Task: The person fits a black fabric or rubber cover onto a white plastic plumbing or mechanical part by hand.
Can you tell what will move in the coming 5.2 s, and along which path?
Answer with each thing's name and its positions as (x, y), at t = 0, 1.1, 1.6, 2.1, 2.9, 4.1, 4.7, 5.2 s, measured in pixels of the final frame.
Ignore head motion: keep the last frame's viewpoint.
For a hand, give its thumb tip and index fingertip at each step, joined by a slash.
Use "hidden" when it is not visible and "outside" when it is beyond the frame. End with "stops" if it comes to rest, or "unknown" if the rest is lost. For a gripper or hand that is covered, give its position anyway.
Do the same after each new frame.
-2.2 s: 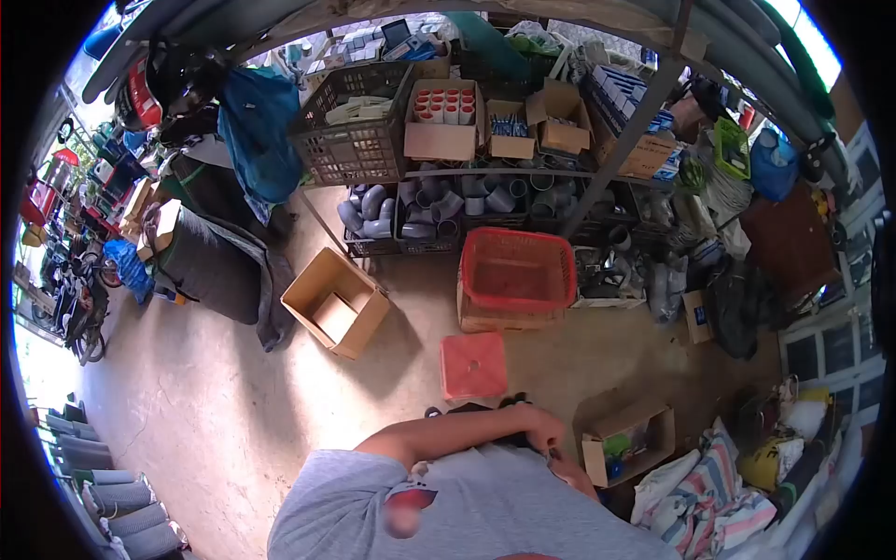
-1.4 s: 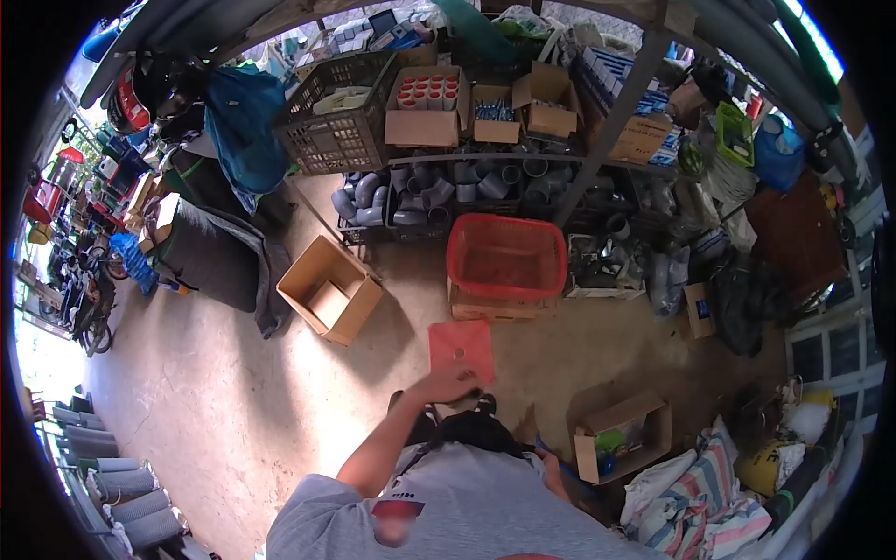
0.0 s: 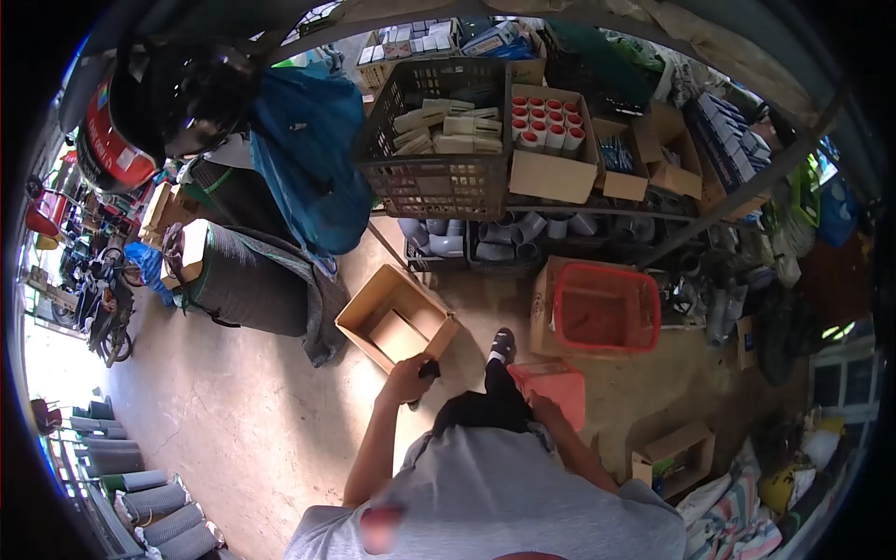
black cloth with grey stripe: (428, 370) (619, 253) (589, 205) (541, 354) (531, 445) (625, 473) (623, 465) (620, 485)
cream slotted plastic foot valve: hidden (472, 123) (569, 234) (497, 363) (557, 463) (594, 382) (579, 460) (614, 450)
left hand: (437, 374)/(433, 360) (461, 139)/(456, 116) (566, 261)/(568, 204) (477, 377)/(496, 327) (522, 439)/(525, 401) (585, 507)/(622, 495) (593, 504)/(617, 487) (587, 512)/(608, 505)
right hand: (532, 400)/(533, 398) (592, 237)/(597, 228) (612, 184)/(588, 180) (534, 360)/(522, 334) (566, 466)/(553, 430) (591, 419)/(582, 403) (609, 442)/(590, 424) (630, 465)/(616, 452)

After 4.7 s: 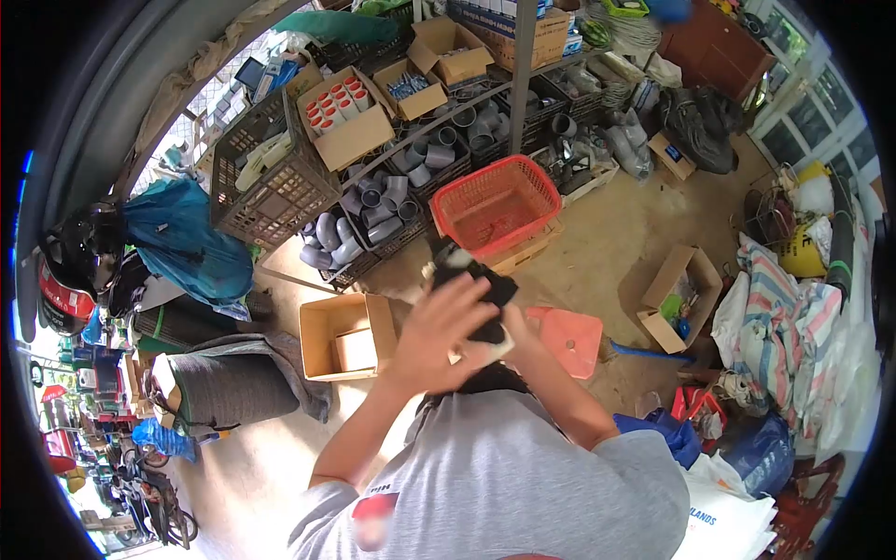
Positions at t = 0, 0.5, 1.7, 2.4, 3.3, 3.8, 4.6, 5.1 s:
black cloth with grey stripe: (475, 286) (495, 309) (462, 282) (468, 274) (427, 274) (424, 276) (466, 289) (473, 288)
cream slotted plastic foot valve: (476, 322) (468, 281) (478, 290) (475, 234) (440, 271) (455, 308) (453, 242) (472, 234)
left hand: (483, 345)/(489, 311) (486, 359)/(495, 336) (473, 320)/(478, 279) (479, 311)/(469, 263) (438, 289)/(421, 236) (430, 272)/(417, 206) (462, 313)/(457, 254) (465, 324)/(451, 264)
right hand: (490, 287)/(459, 282) (505, 288)/(473, 282) (491, 271)/(464, 263) (498, 239)/(494, 203) (466, 271)/(446, 236) (477, 278)/(436, 258) (473, 249)/(432, 230) (496, 227)/(457, 205)

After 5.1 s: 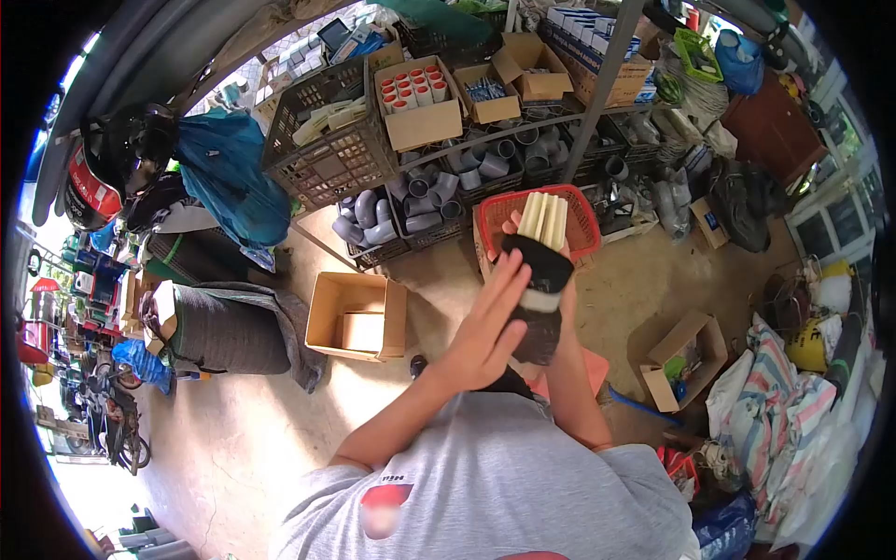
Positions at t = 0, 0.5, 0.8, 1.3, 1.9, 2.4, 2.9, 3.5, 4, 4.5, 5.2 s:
black cloth with grey stripe: (538, 294) (484, 271) (483, 310) (480, 252) (469, 236) (485, 241) (521, 273) (537, 287) (531, 275) (497, 275) (497, 301)
cream slotted plastic foot valve: (540, 245) (485, 332) (502, 359) (482, 300) (478, 322) (490, 312) (512, 321) (523, 260) (534, 249) (530, 252) (539, 266)
left hand: (522, 326)/(523, 267) (494, 251)/(494, 255) (476, 292)/(488, 305) (477, 217)/(471, 225) (451, 212)/(446, 221) (486, 229)/(491, 227) (511, 294)/(514, 234) (523, 298)/(538, 240) (514, 301)/(521, 243) (475, 289)/(484, 251) (481, 292)/(491, 269)
right hand: (565, 245)/(533, 215) (477, 317)/(488, 272) (528, 328)/(461, 342) (460, 322)/(498, 274) (482, 340)/(493, 274) (480, 333)/(499, 265) (525, 297)/(510, 259) (544, 284)/(520, 262) (557, 278)/(517, 231) (550, 239)/(502, 233) (553, 256)/(545, 239)

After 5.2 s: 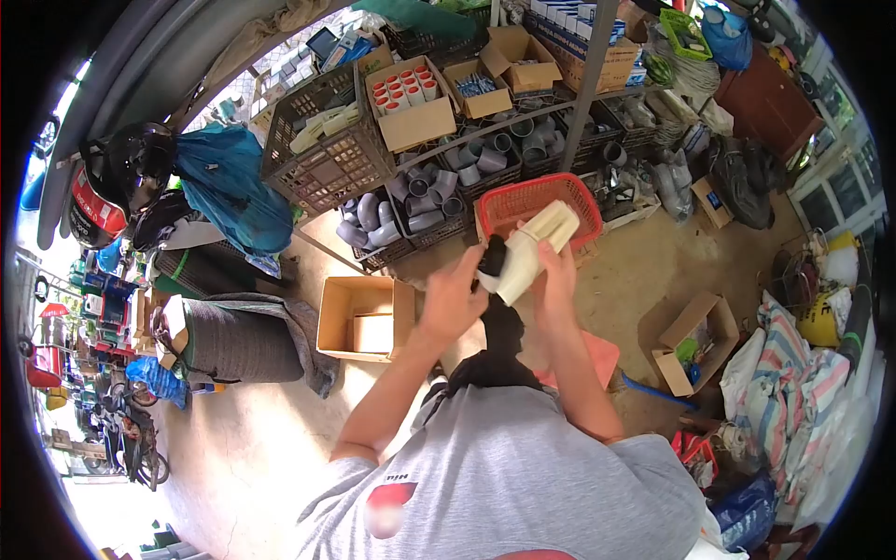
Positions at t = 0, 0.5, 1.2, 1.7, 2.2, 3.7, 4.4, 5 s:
black cloth with grey stripe: (494, 287) (508, 304) (527, 368) (508, 272) (520, 335) (522, 283) (492, 283) (527, 273)
cream slotted plastic foot valve: (533, 249) (536, 256) (543, 270) (553, 256) (568, 265) (549, 226) (568, 251) (493, 295)
left hand: (478, 279)/(486, 255) (507, 280)/(506, 259) (518, 308)/(525, 294) (501, 285)/(518, 253) (512, 290)/(518, 263) (514, 263)/(515, 245) (485, 269)/(491, 252) (511, 299)/(498, 244)
right hand: (546, 238)/(538, 222) (545, 235)/(541, 218) (551, 249)/(547, 223) (568, 229)/(563, 230) (593, 229)/(578, 231) (562, 201)/(550, 193) (595, 230)/(540, 197) (535, 257)/(531, 254)

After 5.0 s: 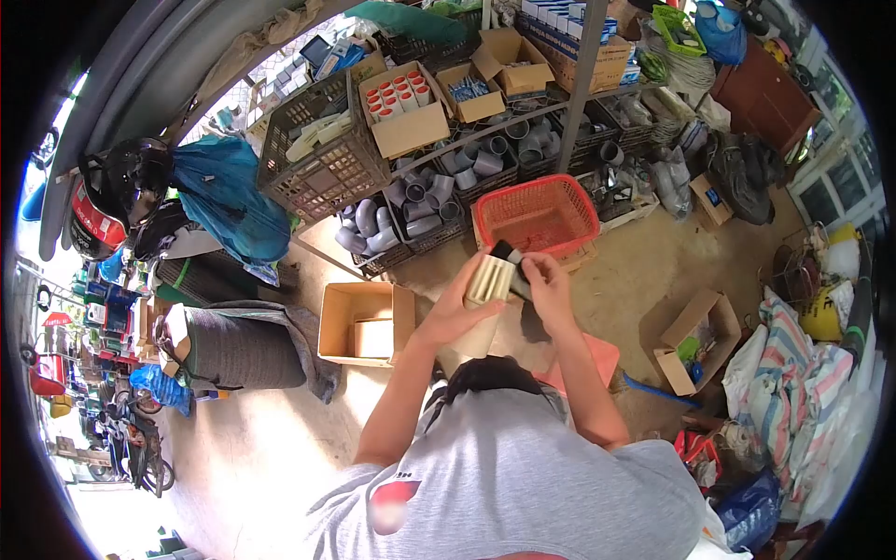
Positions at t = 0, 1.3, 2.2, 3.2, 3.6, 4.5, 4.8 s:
black cloth with grey stripe: (518, 277) (430, 300) (483, 266) (459, 289) (403, 262) (454, 238) (388, 222)
cream slotted plastic foot valve: (483, 301) (446, 242) (428, 250) (482, 249) (487, 257) (472, 263) (483, 268)
left hand: (501, 305)/(487, 249) (425, 222)/(418, 196) (400, 225)/(394, 194) (458, 289)/(464, 261) (379, 236)/(382, 213) (456, 248)/(449, 198) (379, 224)/(369, 179)
right hand: (525, 262)/(523, 259) (468, 343)/(452, 319) (478, 314)/(481, 260) (510, 267)/(459, 270) (499, 277)/(477, 265) (483, 274)/(491, 241) (524, 273)/(470, 256)

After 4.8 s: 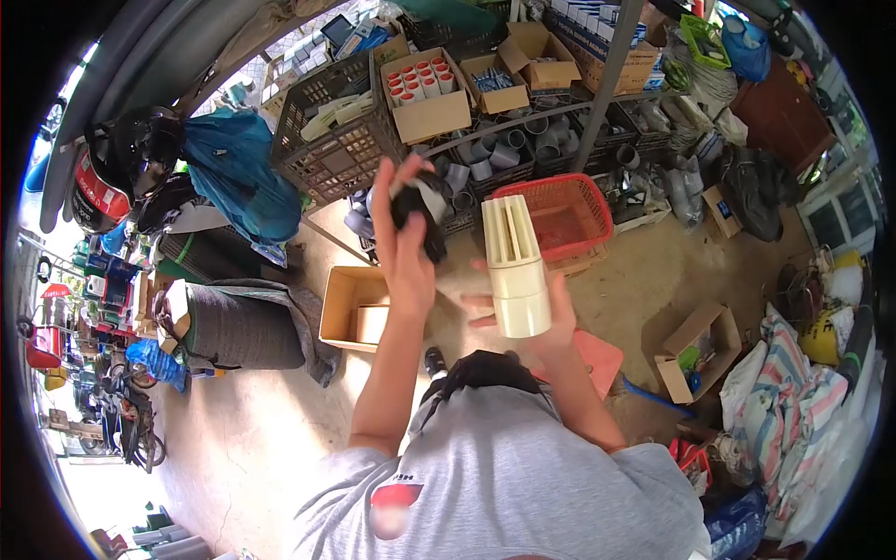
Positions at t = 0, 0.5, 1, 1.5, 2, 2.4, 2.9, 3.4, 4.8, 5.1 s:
black cloth with grey stripe: (423, 210) (430, 196) (460, 254) (421, 235) (481, 251) (512, 272) (498, 264) (540, 114) (642, 96) (623, 110)
cream slotted plastic foot valve: (515, 266) (476, 290) (489, 288) (478, 272) (497, 279) (515, 288) (527, 255) (548, 151) (659, 133) (624, 138)
left hand: (413, 212)/(405, 163) (405, 190)/(412, 152) (465, 242)/(470, 234) (419, 217)/(430, 212) (483, 247)/(494, 231) (512, 262)/(522, 253) (493, 222)/(503, 230) (548, 105)/(539, 87) (648, 78)/(657, 92) (629, 93)/(632, 103)
right hand: (557, 274)/(501, 252) (485, 319)/(491, 260) (482, 317)/(509, 249) (496, 309)/(528, 243) (485, 307)/(506, 259) (507, 308)/(528, 260) (531, 285)/(541, 240) (546, 170)/(557, 171) (689, 141)/(640, 131) (642, 152)/(621, 124)

